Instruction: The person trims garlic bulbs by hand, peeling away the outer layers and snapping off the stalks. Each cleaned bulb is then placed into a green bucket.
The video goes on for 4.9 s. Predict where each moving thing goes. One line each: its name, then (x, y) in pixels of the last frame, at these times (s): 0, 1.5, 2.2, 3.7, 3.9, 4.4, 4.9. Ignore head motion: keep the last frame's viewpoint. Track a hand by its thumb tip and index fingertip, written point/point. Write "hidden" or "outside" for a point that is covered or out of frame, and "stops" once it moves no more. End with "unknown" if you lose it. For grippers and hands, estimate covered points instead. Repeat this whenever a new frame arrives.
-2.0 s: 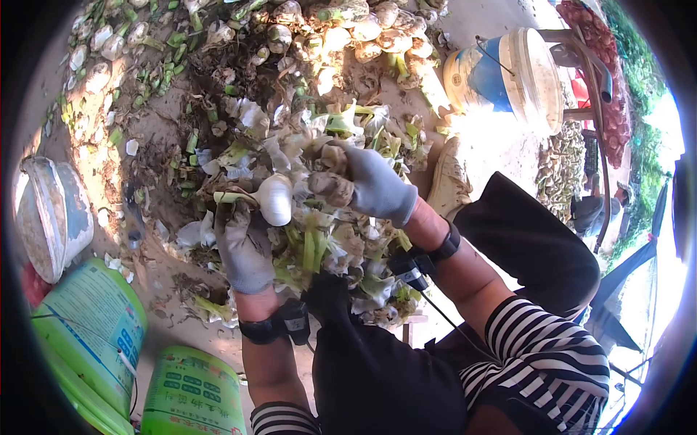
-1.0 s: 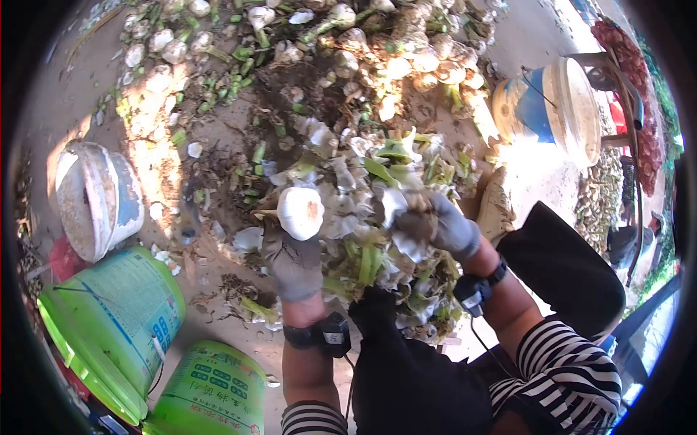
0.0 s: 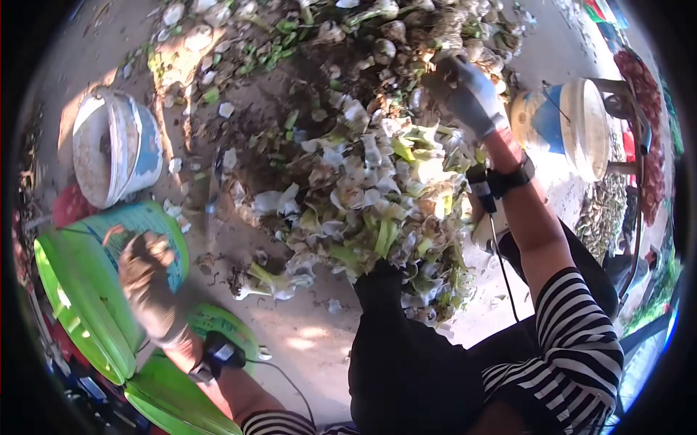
garlic bulb with thin green stalk: hidden hidden hidden hidden hidden (640, 271) (626, 294)
green bucket full of peeled garlic: (107, 285) (107, 285) (100, 310) (119, 247) stops
nearly empty green bucket: (191, 381) (191, 381) (191, 381) (192, 374) (191, 367) (235, 374) (254, 358)
left hand: (134, 269)/(132, 246) (236, 332)/(225, 304) (111, 364)/(85, 366) (179, 416)/(183, 415) (179, 405)/(176, 393) outside/(338, 430) (543, 311)/(538, 305)
right hand: (428, 86)/(433, 72) (474, 234)/(468, 220) (443, 241)/(439, 227) (526, 214)/(520, 193) (583, 228)/(578, 205) (654, 272)/(655, 252) (641, 293)/(640, 278)

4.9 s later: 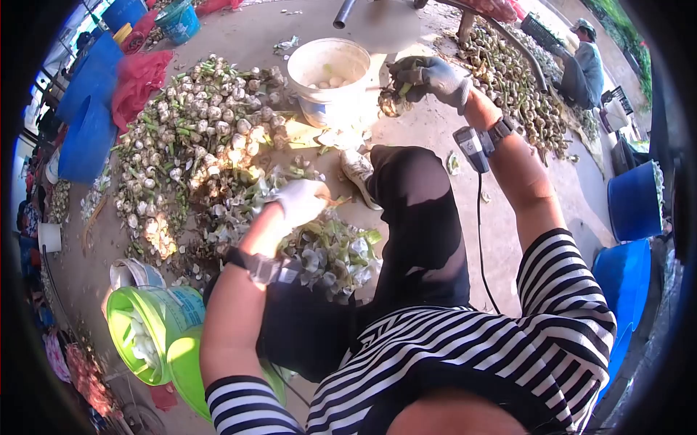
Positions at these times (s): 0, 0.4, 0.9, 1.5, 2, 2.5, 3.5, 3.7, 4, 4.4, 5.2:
garlic bulb with thin green stalk: (394, 100) (361, 123) (326, 113) (270, 109) (252, 116) (262, 130) (254, 160) (262, 151) (270, 149) (262, 151) (266, 154)
left hand: (321, 207)/(323, 207) (375, 241)/(379, 248) (360, 226)/(367, 231) (374, 202)/(383, 203) (255, 121)/(245, 120) (257, 124)/(258, 122) (248, 161)/(249, 158) (251, 153)/(249, 154) (261, 149)/(260, 148) (251, 157)/(250, 152) (263, 158)/(259, 157)
right hand: (403, 74)/(393, 72) (362, 118)/(358, 115) (328, 108)/(325, 106) (269, 99)/(266, 102) (245, 92)/(238, 99) (262, 121)/(258, 126) (288, 137)/(283, 144) (285, 139)/(282, 140) (277, 144)/(279, 146) (274, 116)/(277, 128) (275, 147)/(277, 148)

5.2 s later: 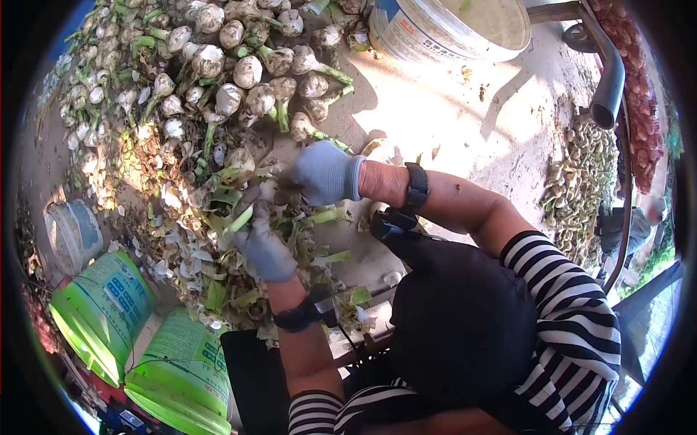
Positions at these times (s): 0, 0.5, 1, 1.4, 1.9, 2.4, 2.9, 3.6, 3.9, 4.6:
garlic bulb with thin green stalk: (267, 196) (271, 211) (263, 215) (276, 208) (265, 207) (244, 232) (246, 240) (147, 424) hidden hidden
large garlic bulb with thick green stalk: (240, 161) (240, 161) (240, 161) (240, 161) (240, 161) (240, 161) (240, 161) (240, 161) (240, 161) (287, 187)
left hand: (259, 204)/(251, 189) (251, 222)/(244, 207) (244, 231)/(244, 222) (258, 212)/(262, 191) (241, 226)/(242, 204) (231, 251)/(224, 223) (232, 255)/(229, 234) (177, 421)/(135, 380) (294, 227)/(260, 202) (293, 189)/(271, 154)
right hand: (289, 195)/(291, 183) (281, 194)/(277, 179) (300, 200)/(287, 197) (298, 203)/(284, 196) (281, 202)/(280, 192) (291, 197)/(271, 195) (271, 234)/(267, 226) (303, 202)/(295, 191) (286, 215)/(272, 220) (299, 168)/(306, 155)

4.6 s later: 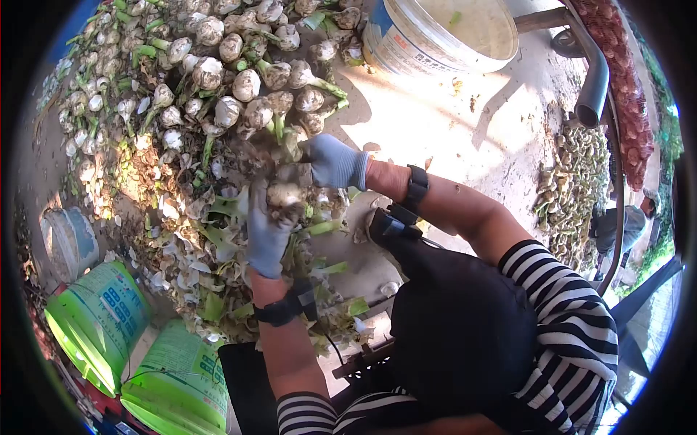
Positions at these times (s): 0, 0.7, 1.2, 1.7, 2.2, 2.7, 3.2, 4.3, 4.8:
large garlic bulb with thick green stalk: (284, 199) (265, 188) (270, 188) (283, 198) (239, 210) (268, 224) (251, 221) (269, 207) (270, 217)
left hand: (292, 199)/(270, 165) (241, 201)/(255, 178) (281, 206)/(253, 183) (301, 205)/(277, 179) (223, 226)/(222, 200) (243, 228)/(240, 202) (216, 235)/(221, 210) (256, 226)/(248, 203) (251, 241)/(248, 212)
right hand: (297, 179)/(304, 167) (301, 190)/(291, 187) (306, 177)/(288, 163) (305, 193)/(282, 174) (315, 148)/(301, 147) (299, 194)/(287, 184) (311, 149)/(315, 144) (289, 201)/(285, 192) (285, 198)/(278, 187)

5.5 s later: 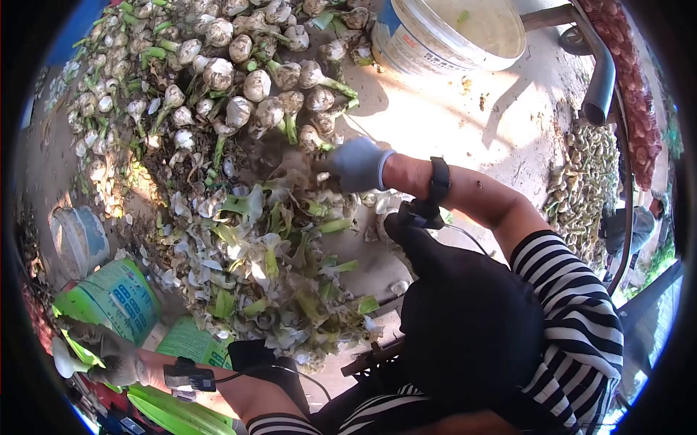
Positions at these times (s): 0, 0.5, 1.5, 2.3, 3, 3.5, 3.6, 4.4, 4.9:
garlic bulb with long green stalk: (309, 137) (284, 171) (292, 197) (269, 208) (273, 213) (290, 185) (299, 185) (288, 194) (275, 200)
left hand: (91, 366)/(70, 328) (296, 204)/(271, 173) (286, 220)/(287, 196) (250, 209)/(252, 198) (246, 223)/(247, 201) (252, 223)/(250, 196) (254, 221)/(257, 194) (276, 208)/(271, 190) (264, 219)/(256, 200)
right hand: (339, 186)/(327, 177) (306, 150)/(306, 154) (316, 181)/(310, 181) (328, 199)/(329, 192) (310, 198)/(299, 192) (328, 182)/(312, 184) (331, 182)/(316, 183) (309, 198)/(314, 189) (300, 204)/(307, 194)

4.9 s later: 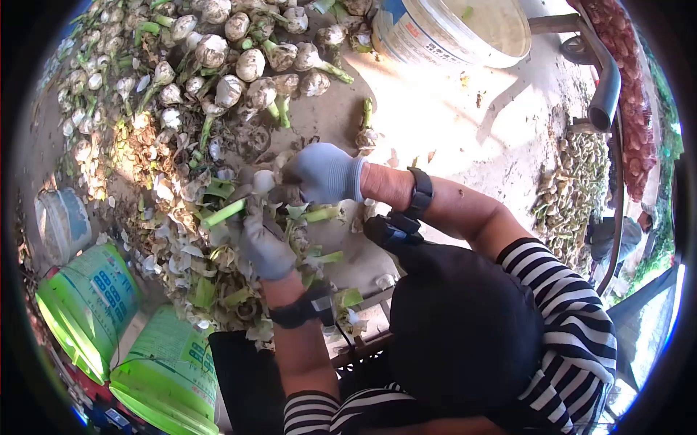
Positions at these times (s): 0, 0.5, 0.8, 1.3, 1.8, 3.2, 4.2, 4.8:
garlic bulb with long green stalk: (261, 185) (261, 188) (264, 186) (124, 333) (246, 201) hidden hidden hidden
dirty garlic bulb with green stalk: (367, 139) (367, 139) (367, 139) (367, 139) (367, 139) (366, 136) (300, 186) (282, 193)
left hand: (249, 205)/(242, 184) (238, 206)/(239, 184) (241, 202)/(241, 183) (129, 328)/(116, 301) (234, 222)/(233, 212) (208, 269)/(202, 223) (277, 189)/(283, 171) (265, 191)/(253, 174)
right hand: (288, 190)/(296, 179) (288, 196)/(294, 183) (296, 184)/(292, 174) (333, 193)/(331, 181) (262, 206)/(273, 204) (364, 123)/(370, 125) (326, 183)/(320, 181) (322, 184)/(320, 172)

